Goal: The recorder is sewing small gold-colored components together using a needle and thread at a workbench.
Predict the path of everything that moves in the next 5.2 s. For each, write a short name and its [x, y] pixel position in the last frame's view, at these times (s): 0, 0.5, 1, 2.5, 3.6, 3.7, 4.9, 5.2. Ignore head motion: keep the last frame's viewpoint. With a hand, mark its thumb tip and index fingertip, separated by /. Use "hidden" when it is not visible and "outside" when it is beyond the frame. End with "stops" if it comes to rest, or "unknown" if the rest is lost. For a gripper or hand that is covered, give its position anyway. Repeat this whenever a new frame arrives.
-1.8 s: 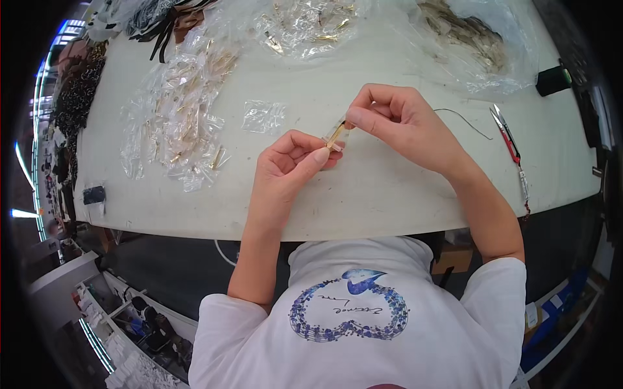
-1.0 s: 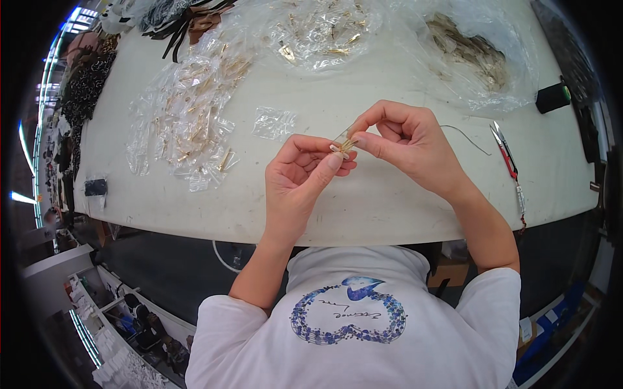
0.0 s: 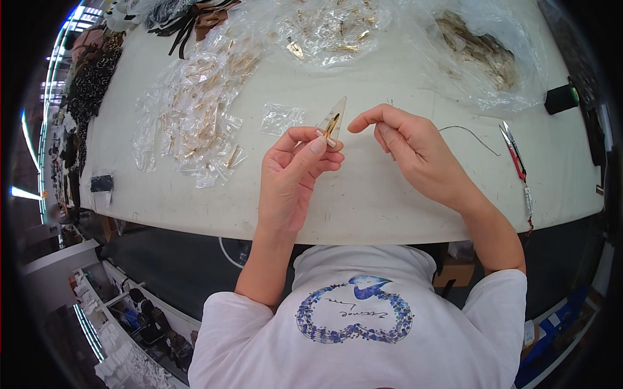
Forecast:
gold clip with translucent triangular piece: [332, 126] [336, 133] [341, 136] [348, 159] [348, 156] [348, 156] [250, 124] [290, 134]
needle with black thread: [463, 128] [458, 139] [451, 140] [433, 148] [367, 138] [371, 137] [377, 183] [338, 179]
left hand: [316, 141]/[318, 134] [318, 146]/[321, 144] [322, 151]/[324, 145] [348, 158]/[348, 151] [345, 167]/[343, 160] [340, 165]/[337, 159] [241, 143]/[239, 130] [276, 151]/[275, 138]
right hand: [381, 127]/[365, 130] [371, 136]/[358, 130] [366, 142]/[356, 137] [356, 163]/[349, 158] [396, 116]/[394, 107] [403, 110]/[401, 101] [493, 254]/[492, 250] [390, 203]/[388, 189]

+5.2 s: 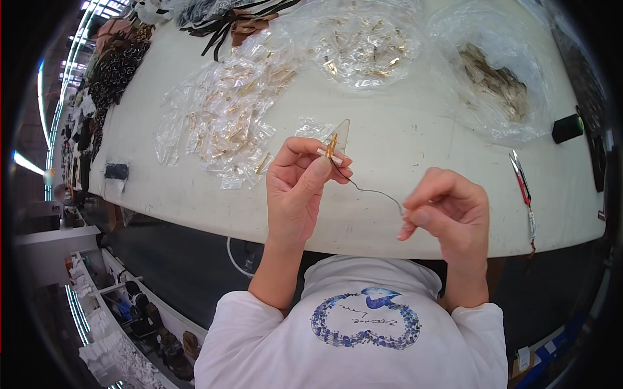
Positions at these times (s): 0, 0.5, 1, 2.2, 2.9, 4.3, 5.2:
gold clip with translucent triangular piece: [334, 145] [360, 151] [366, 153] [357, 144] [364, 144] [332, 166] [366, 190]
needle with black thread: [373, 191] [367, 180] [370, 182] [368, 166] [364, 167] [434, 166] [369, 165]
left hand: [320, 159]/[320, 147] [346, 168]/[341, 158] [352, 170]/[344, 155] [341, 158]/[342, 147] [355, 164]/[346, 150] [318, 175]/[324, 168] [351, 194]/[355, 185]
right hand: [419, 214]/[418, 202] [373, 186]/[380, 168] [377, 181]/[383, 169] [376, 174]/[383, 170] [377, 166]/[385, 156] [556, 169]/[553, 171] [397, 193]/[400, 189]

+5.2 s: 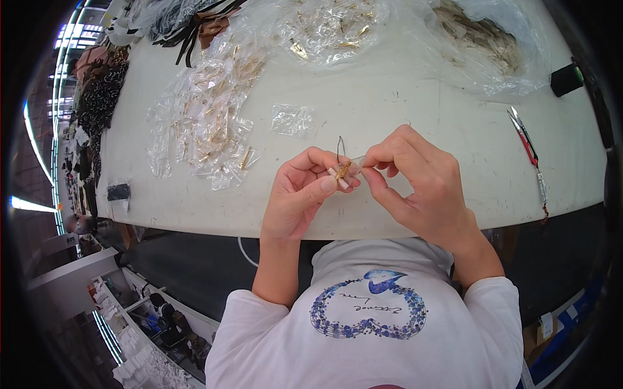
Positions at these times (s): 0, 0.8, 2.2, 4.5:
gold clip with translucent triangular piece: [344, 172] [301, 180] [304, 200] [307, 202]
needle with black thread: [341, 146] [330, 161] [327, 195] [331, 196]
left hand: [327, 179]/[332, 168] [298, 190]/[304, 176] [305, 207]/[308, 195] [304, 208]/[308, 197]
right hand: [377, 170]/[378, 166] [347, 204]/[334, 194] [332, 216]/[348, 196] [334, 219]/[352, 198]

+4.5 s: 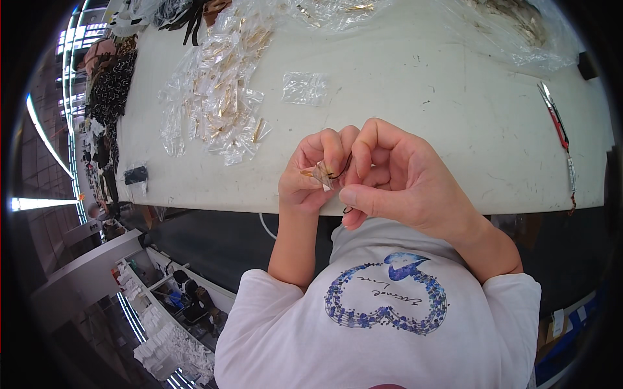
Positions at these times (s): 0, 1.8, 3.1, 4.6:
gold clip with translucent triangular piece: [319, 175] [324, 171] [319, 130] [395, 139]
needle with black thread: [345, 169] [345, 162] [438, 105] [392, 119]
left hand: [316, 182]/[321, 170] [317, 178]/[323, 167] [306, 139]/[316, 131] [372, 152]/[370, 125]
right hand: [348, 195]/[368, 172] [350, 184]/[368, 166] [573, 94]/[564, 73] [416, 134]/[407, 120]

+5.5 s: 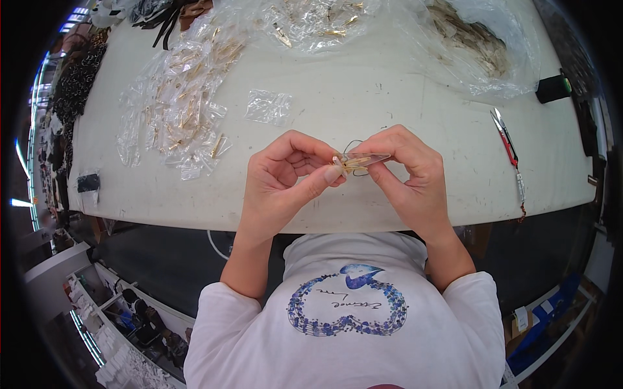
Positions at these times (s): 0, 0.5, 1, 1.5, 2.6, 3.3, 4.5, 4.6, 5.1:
gold clip with translucent triangular piece: [357, 162] [356, 167] [352, 173] [351, 174] [290, 171] [346, 167] [334, 144] [344, 150] [345, 144]
needle with black thread: [350, 144] [352, 143] [355, 144] [355, 144] [307, 167] hidden [372, 146] [358, 147] [362, 151]
left hand: [333, 169]/[329, 153] [336, 172]/[329, 158] [335, 176]/[329, 163] [329, 178]/[327, 164] [285, 178]/[289, 159] [329, 167]/[327, 154] [314, 154]/[307, 139] [329, 164]/[321, 145] [327, 157]/[322, 143]
right hand: [370, 161]/[358, 152] [367, 162]/[355, 154] [364, 165]/[354, 160] [361, 166]/[352, 159] [334, 178]/[330, 169] [348, 169]/[340, 160] [424, 117]/[416, 108] [368, 137]/[365, 133] [380, 131]/[369, 129]

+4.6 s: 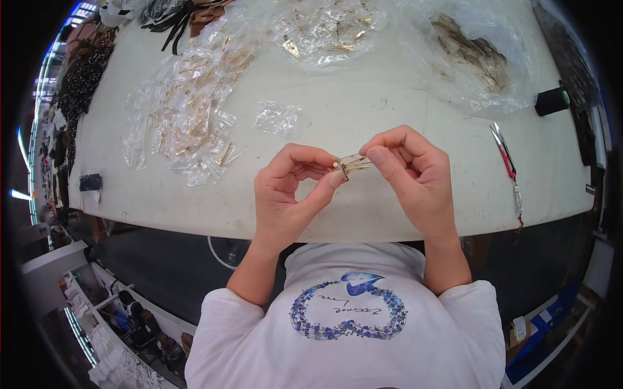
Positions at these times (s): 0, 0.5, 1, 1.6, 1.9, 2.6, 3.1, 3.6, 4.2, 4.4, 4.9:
gold clip with translucent triangular piece: [350, 163] [351, 158] [293, 124] [318, 149] [323, 152] [333, 157] [333, 150] [343, 165] [332, 194] [335, 194] [338, 198]
needle with black thread: [364, 161] [368, 165] [373, 148] [336, 157] [332, 179] [339, 171] [337, 166] [342, 174] [337, 215] stops
left hand: [336, 177]/[329, 158] [334, 170]/[330, 157] [279, 142]/[272, 131] [303, 164]/[294, 146] [307, 166]/[300, 148] [315, 166]/[313, 153] [320, 169]/[313, 157] [328, 176]/[322, 162] [314, 194]/[320, 187] [316, 193]/[325, 188] [320, 196]/[327, 189]
right hand: [374, 152]/[371, 148] [386, 147]/[375, 145] [493, 145]/[468, 126] [358, 168]/[352, 156] [348, 183]/[347, 166] [344, 184]/[353, 162] [346, 175]/[362, 165] [351, 173]/[365, 139] [350, 193]/[346, 184] [351, 188]/[351, 178] [354, 193]/[358, 190]

